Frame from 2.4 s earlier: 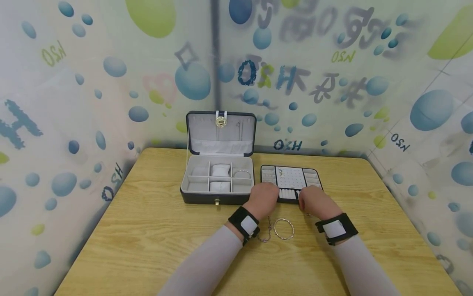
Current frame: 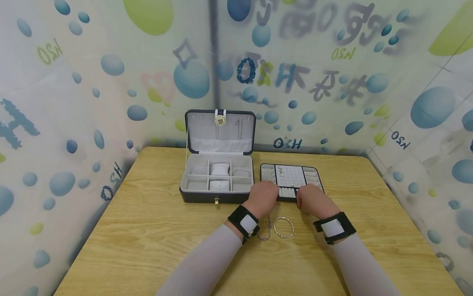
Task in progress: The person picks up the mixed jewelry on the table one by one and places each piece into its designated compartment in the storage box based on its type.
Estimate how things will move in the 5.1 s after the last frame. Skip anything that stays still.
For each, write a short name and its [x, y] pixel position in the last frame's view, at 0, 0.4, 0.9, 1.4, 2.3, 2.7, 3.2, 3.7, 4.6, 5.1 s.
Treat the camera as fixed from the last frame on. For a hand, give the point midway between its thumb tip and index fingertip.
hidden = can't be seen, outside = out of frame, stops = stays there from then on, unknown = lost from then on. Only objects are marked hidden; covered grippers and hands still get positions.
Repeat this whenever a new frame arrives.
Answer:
right hand: [297, 208] [297, 208] [294, 208] [293, 198] [299, 180] stops

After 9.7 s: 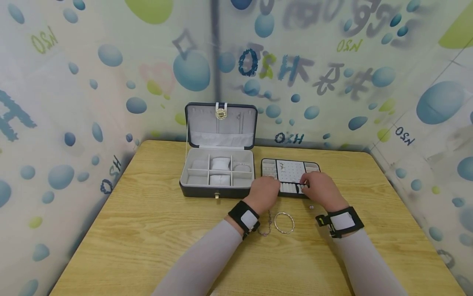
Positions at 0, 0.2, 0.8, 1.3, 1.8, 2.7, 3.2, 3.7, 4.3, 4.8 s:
right hand: [299, 187] [300, 191] [302, 198] [300, 202] stops

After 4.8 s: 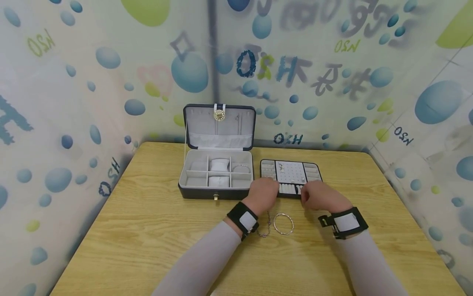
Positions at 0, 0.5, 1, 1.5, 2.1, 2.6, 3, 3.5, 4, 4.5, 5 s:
right hand: [301, 205] [301, 197] [298, 188] [296, 181] stops

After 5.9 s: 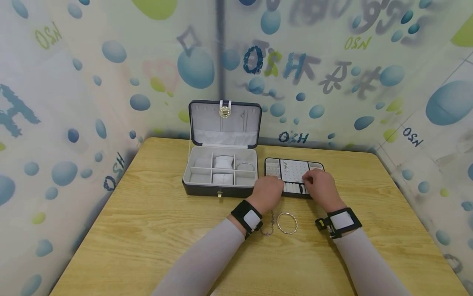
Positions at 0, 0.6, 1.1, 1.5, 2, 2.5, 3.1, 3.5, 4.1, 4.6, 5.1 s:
silver bangle: [287, 224] [287, 224] [287, 224] [287, 224] [288, 223] [289, 223] [293, 222] [295, 220] [299, 214] [299, 206] [298, 197]
right hand: [301, 180] [298, 189] [292, 202] [288, 210] [287, 215] [287, 215] [292, 213] [295, 211] [300, 205] [302, 199] [302, 191]

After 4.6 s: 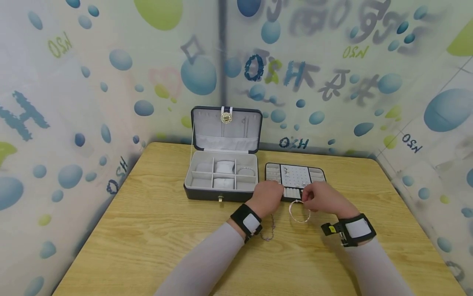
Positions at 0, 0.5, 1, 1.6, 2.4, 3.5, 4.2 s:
silver bangle: [299, 211] [298, 202] [299, 197] [293, 193] [286, 193] [279, 191] [265, 183]
left hand: [273, 197] [273, 197] [276, 197] [281, 183] [278, 185] [273, 183] [258, 173]
right hand: [302, 204] [302, 196] [302, 192] [298, 189] [292, 190] [287, 186] [283, 189]

